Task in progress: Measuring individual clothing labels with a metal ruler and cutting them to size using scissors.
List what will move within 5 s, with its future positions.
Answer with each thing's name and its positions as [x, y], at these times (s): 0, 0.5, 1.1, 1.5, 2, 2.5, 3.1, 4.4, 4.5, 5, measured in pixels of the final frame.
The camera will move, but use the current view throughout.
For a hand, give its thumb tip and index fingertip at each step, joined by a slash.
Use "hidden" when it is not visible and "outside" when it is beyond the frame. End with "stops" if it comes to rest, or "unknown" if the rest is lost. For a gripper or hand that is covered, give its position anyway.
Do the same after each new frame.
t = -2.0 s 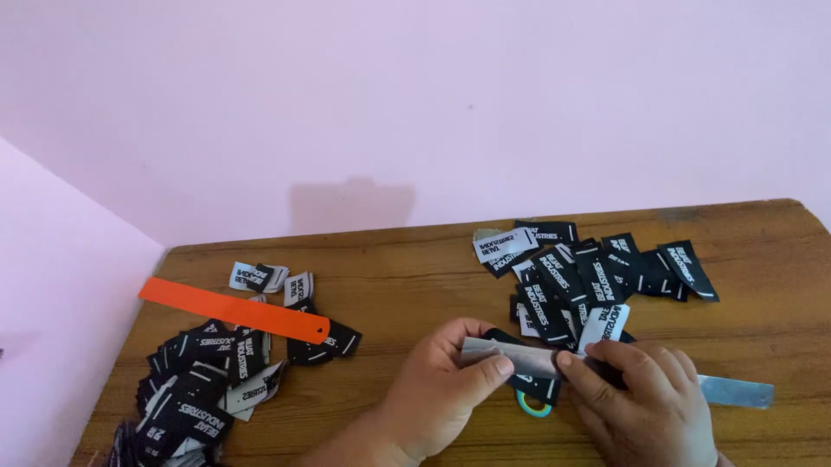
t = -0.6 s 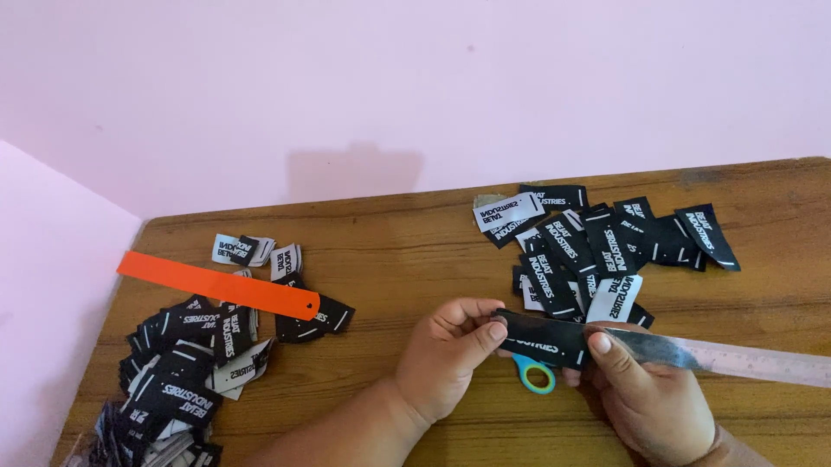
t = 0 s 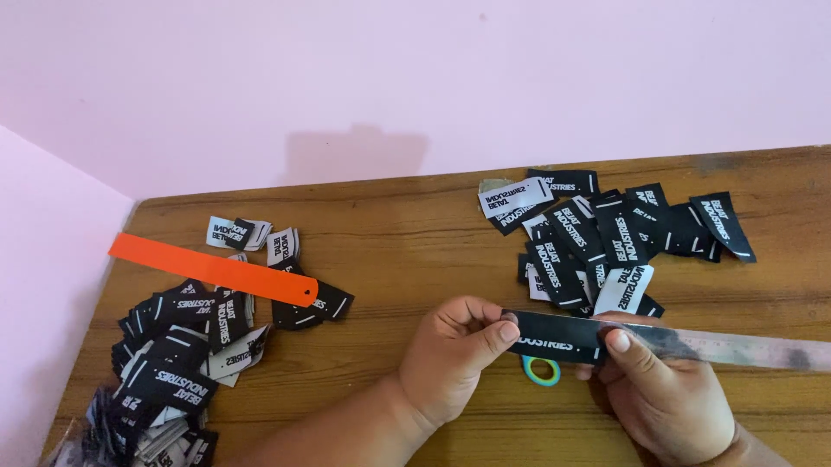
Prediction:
left hand: [511, 331]/[501, 321] [512, 329]/[510, 319] [507, 323]/[499, 318] [507, 323]/[499, 318] [504, 322]/[495, 316] [507, 322]/[510, 305] [509, 324]/[511, 309] [508, 322]/[508, 313] stops
right hand: [617, 334]/[581, 326] [612, 333]/[595, 342] [608, 327]/[582, 349] [604, 326]/[580, 346] [605, 330]/[578, 345] [601, 328]/[580, 340] [613, 330]/[594, 318] [612, 325]/[594, 317] [612, 325]/[588, 318] [608, 327]/[586, 318]

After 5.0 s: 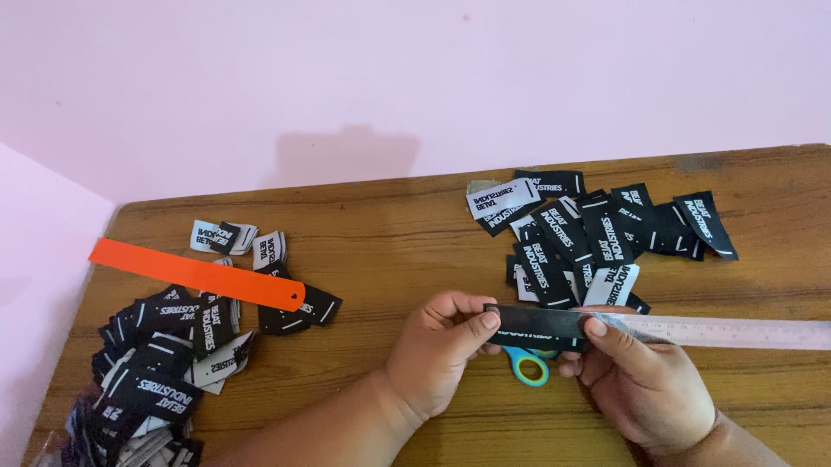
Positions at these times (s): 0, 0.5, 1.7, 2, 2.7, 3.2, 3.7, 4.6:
steel ruler: [667, 331] [679, 313] [690, 359] [701, 370] stops
black clothing label: [535, 330] [528, 358] [527, 366] [535, 370] [539, 372] [543, 371] [539, 371] [535, 369]
left hand: [494, 319]/[491, 310] [495, 331]/[503, 314] [510, 347]/[512, 355] [515, 359]/[528, 351] [517, 357]/[525, 346] [516, 354]/[523, 348] [513, 352]/[516, 341] [512, 350]/[515, 337]
right hand: [594, 324]/[572, 315] [578, 367]/[558, 331] [593, 361]/[577, 323] [575, 359]/[553, 352] [573, 369]/[552, 345] [581, 355]/[562, 345] [580, 354]/[552, 348] [571, 353]/[551, 348]

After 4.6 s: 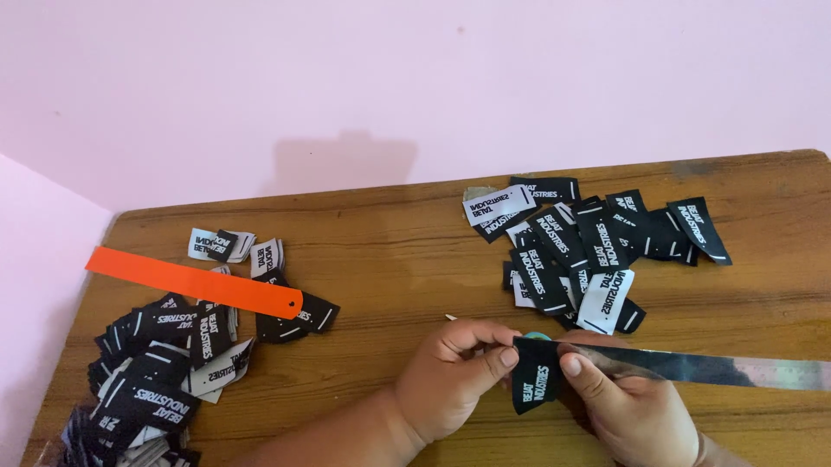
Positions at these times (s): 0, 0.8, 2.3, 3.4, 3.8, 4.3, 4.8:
steel ruler: [695, 368] [693, 349] [748, 382] [608, 364] [598, 365] stops
black clothing label: [535, 374] [535, 383] [514, 388] [461, 373] [462, 373] [461, 371] [457, 365]
left hand: [512, 355]/[514, 342] [517, 370]/[529, 345] [482, 354]/[491, 352] [438, 381]/[437, 373] [428, 372]/[427, 360] [425, 370]/[429, 355] [418, 367]/[423, 339]
right hand: [571, 357]/[550, 352] [567, 375]/[547, 357] [528, 382]/[511, 360] [490, 371]/[491, 365] [506, 364]/[485, 367] [503, 359]/[496, 363] [496, 367]/[497, 363]

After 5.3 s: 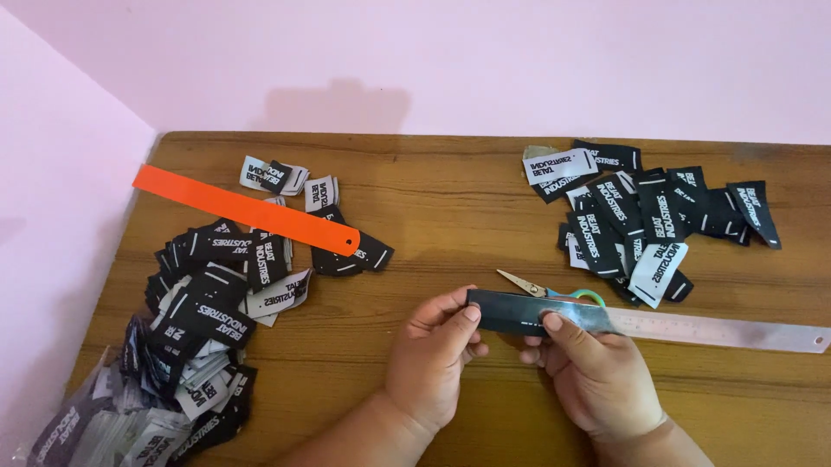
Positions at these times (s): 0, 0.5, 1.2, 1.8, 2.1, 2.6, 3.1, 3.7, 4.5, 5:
steel ruler: [649, 326] [651, 328] [656, 328] [652, 329] [652, 330] [655, 331] [671, 308] [666, 311] [703, 330] [689, 342]
black clothing label: [509, 314] [508, 316] [512, 317] [509, 318] [511, 317] [511, 319] [512, 344] [497, 341] [512, 354] [510, 354]
left hand: [474, 311]/[474, 288] [470, 312]/[474, 291] [469, 313]/[473, 295] [465, 317]/[469, 293] [466, 312]/[469, 295] [465, 313]/[471, 293] [474, 326]/[478, 297] [481, 323]/[493, 320] [494, 335]/[501, 334] [495, 337]/[494, 327]
right hand: [551, 315]/[551, 313] [551, 325]/[553, 309] [562, 316]/[558, 312] [554, 320]/[556, 313] [557, 317]/[558, 309] [555, 319]/[551, 310] [552, 348]/[538, 316] [578, 319]/[569, 303] [532, 335]/[524, 316] [527, 345]/[526, 326]

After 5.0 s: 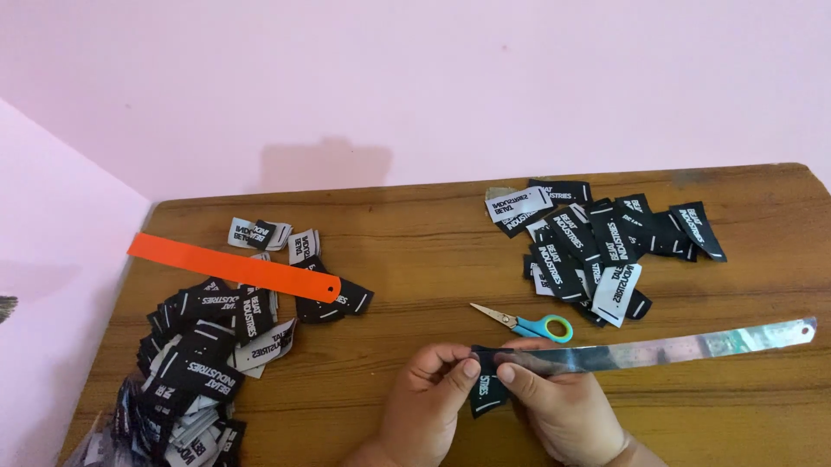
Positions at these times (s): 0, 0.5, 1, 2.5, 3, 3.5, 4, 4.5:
steel ruler: [645, 353] [634, 348] [641, 347] [639, 350] [639, 347] [618, 347] [641, 330] [636, 323]
black clothing label: [488, 381] [494, 384] [490, 386] [491, 384] [495, 385] [472, 364] [469, 370] [467, 342]
left hand: [473, 365]/[471, 357] [475, 368]/[471, 354] [471, 366]/[471, 356] [471, 366]/[471, 354] [476, 367]/[481, 350] [445, 343]/[437, 342] [441, 349]/[418, 333] [440, 345]/[430, 353]
right hand: [503, 370]/[501, 352] [514, 364]/[503, 351] [512, 363]/[505, 360] [517, 358]/[499, 356] [513, 361]/[500, 355] [517, 360]/[496, 341] [551, 328]/[512, 317] [504, 367]/[491, 355]

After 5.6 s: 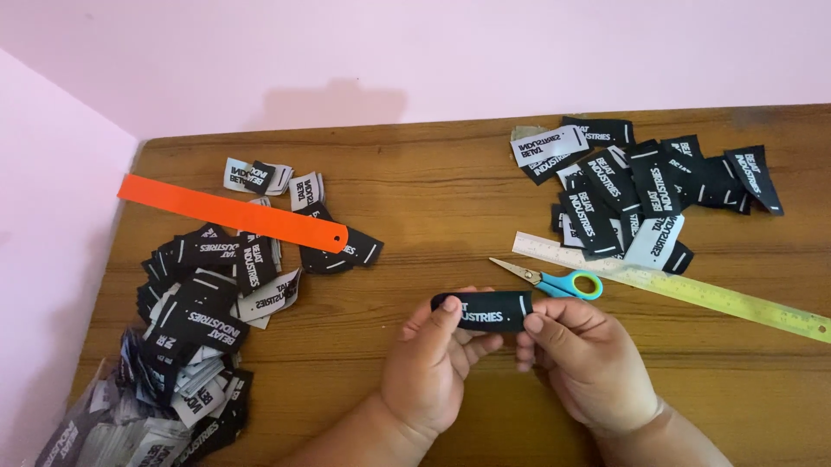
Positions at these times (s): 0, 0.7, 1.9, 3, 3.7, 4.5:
black clothing label: [483, 311] [479, 313] [428, 318] [433, 303] [426, 309] [427, 310]
blue-handled scissors: [545, 282] [545, 282] [491, 325] [545, 277] [496, 365] [492, 364]
left hand: [453, 302]/[473, 296] [453, 306]/[465, 298] [462, 309]/[464, 317] [462, 303]/[457, 303] [461, 311]/[463, 315] [461, 312]/[465, 315]
right hand: [532, 320]/[529, 318] [529, 327]/[525, 320] [536, 335]/[505, 311] [547, 318]/[557, 302] [504, 415]/[484, 380] [498, 419]/[492, 400]

